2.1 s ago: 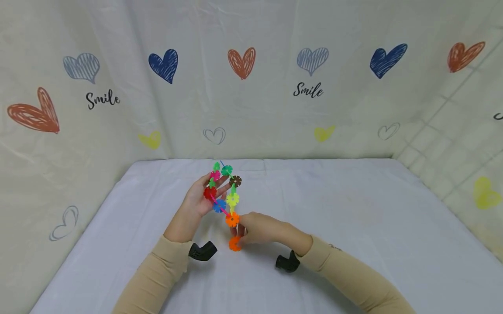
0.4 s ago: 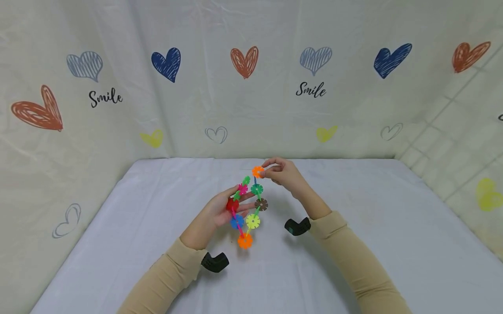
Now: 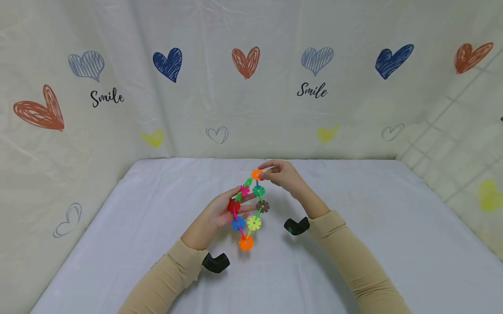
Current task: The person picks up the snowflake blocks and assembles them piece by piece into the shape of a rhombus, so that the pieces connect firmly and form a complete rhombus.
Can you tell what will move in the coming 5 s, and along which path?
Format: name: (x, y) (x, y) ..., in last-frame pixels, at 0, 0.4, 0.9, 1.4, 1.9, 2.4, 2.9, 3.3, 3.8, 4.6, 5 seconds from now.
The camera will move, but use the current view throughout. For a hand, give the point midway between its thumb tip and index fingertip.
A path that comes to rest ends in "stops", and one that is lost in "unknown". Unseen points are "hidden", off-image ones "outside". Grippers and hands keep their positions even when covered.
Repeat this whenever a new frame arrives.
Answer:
orange snowflake block: (257, 175) (257, 178) (256, 179) (257, 182) (257, 183) (255, 183) (251, 177) (249, 177) (247, 175) (245, 178) (242, 181)
left hand: (249, 187) (252, 187) (256, 190) (257, 192) (258, 193) (257, 191) (253, 186) (252, 185) (251, 185) (248, 186) (245, 183)
right hand: (266, 173) (266, 175) (264, 176) (263, 178) (264, 180) (262, 179) (262, 181) (261, 188) (257, 188) (256, 189) (253, 191)

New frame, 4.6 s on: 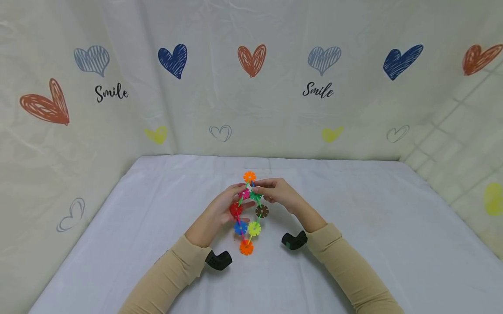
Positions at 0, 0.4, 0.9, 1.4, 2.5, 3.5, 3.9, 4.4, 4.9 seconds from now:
multicolored snowflake block assembly: (248, 215) (248, 216) (248, 220) (249, 222) (245, 228) (243, 230) (243, 230) (249, 226) (250, 224)
orange snowflake block: (249, 177) (246, 180) (243, 185) (241, 187) (241, 193) stops
right hand: (259, 188) (256, 191) (254, 194) (253, 197) (252, 203) (251, 205) (250, 206) (254, 203) (255, 200)

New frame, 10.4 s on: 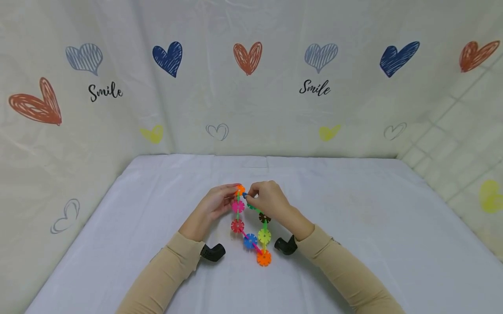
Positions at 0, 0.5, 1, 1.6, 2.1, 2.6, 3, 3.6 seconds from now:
multicolored snowflake block assembly: (251, 222) (256, 222) (254, 222) (251, 224) (253, 220) (261, 204) (264, 194) (261, 196)
orange snowflake block: (240, 190) (241, 190) (240, 190) (241, 191) (244, 187) (258, 175) (264, 168) (260, 174)
left hand: (245, 187) (246, 188) (246, 187) (247, 188) (247, 185) (251, 183) stops
right hand: (254, 201) (255, 200) (252, 200) (258, 201) (269, 205) (279, 194) (282, 186) (279, 186)

